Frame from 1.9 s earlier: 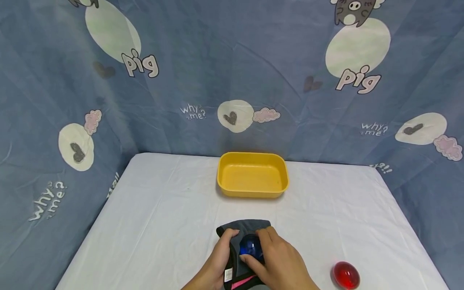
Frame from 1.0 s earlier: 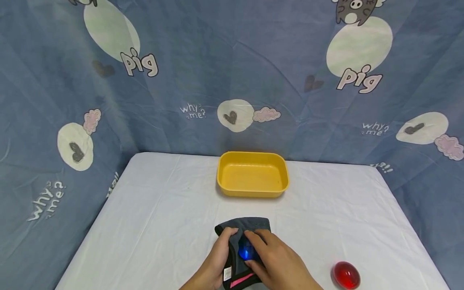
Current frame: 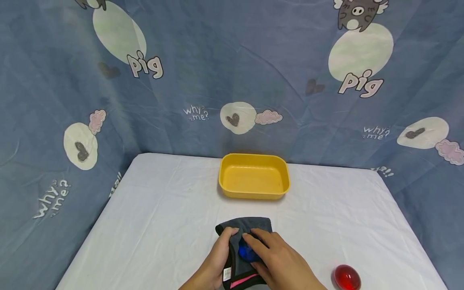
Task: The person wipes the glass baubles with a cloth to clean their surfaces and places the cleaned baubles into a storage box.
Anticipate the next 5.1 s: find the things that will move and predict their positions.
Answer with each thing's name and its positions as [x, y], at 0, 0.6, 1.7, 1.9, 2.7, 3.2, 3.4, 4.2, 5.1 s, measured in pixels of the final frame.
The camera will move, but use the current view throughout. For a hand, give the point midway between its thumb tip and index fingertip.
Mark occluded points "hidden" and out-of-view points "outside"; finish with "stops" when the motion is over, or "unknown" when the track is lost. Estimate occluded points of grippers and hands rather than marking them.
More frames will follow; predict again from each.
blue glass bauble: [249, 249] [251, 246] [247, 248] [249, 249] [248, 242] stops
left hand: [241, 233] [241, 233] [239, 233] [241, 234] [235, 226] [236, 228] [237, 229] [233, 223] [233, 228]
right hand: [239, 249] [241, 246] [237, 247] [238, 248] [240, 243] [240, 240] [244, 240] [241, 238] [244, 235]

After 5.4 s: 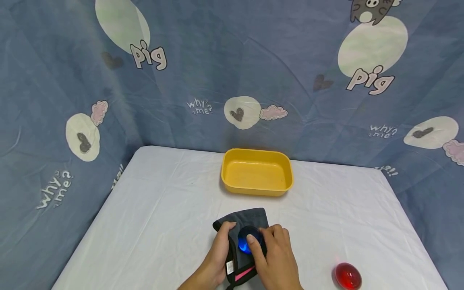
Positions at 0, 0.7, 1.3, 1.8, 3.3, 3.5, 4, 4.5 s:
blue glass bauble: [250, 240] [250, 235] [250, 238] [249, 236] [245, 233] [244, 234] [242, 232] [242, 230]
dark gray cleaning cloth: [239, 238] [238, 235] [238, 238] [237, 236] [233, 232] stops
left hand: [234, 223] [237, 222] [236, 224] [237, 223] [229, 218] stops
right hand: [245, 231] [242, 233] [243, 232] [239, 236] [236, 233] [235, 231] [235, 225] [231, 229]

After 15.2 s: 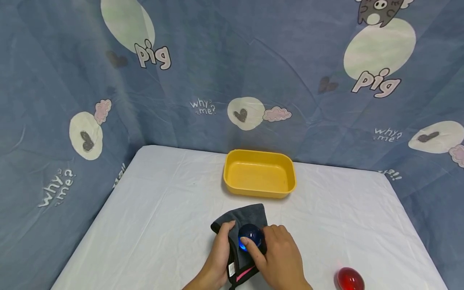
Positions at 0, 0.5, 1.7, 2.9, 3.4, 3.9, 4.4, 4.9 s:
right hand: [244, 238] [236, 235] [237, 233] [236, 230] [236, 235] [238, 235] [233, 235] [233, 237]

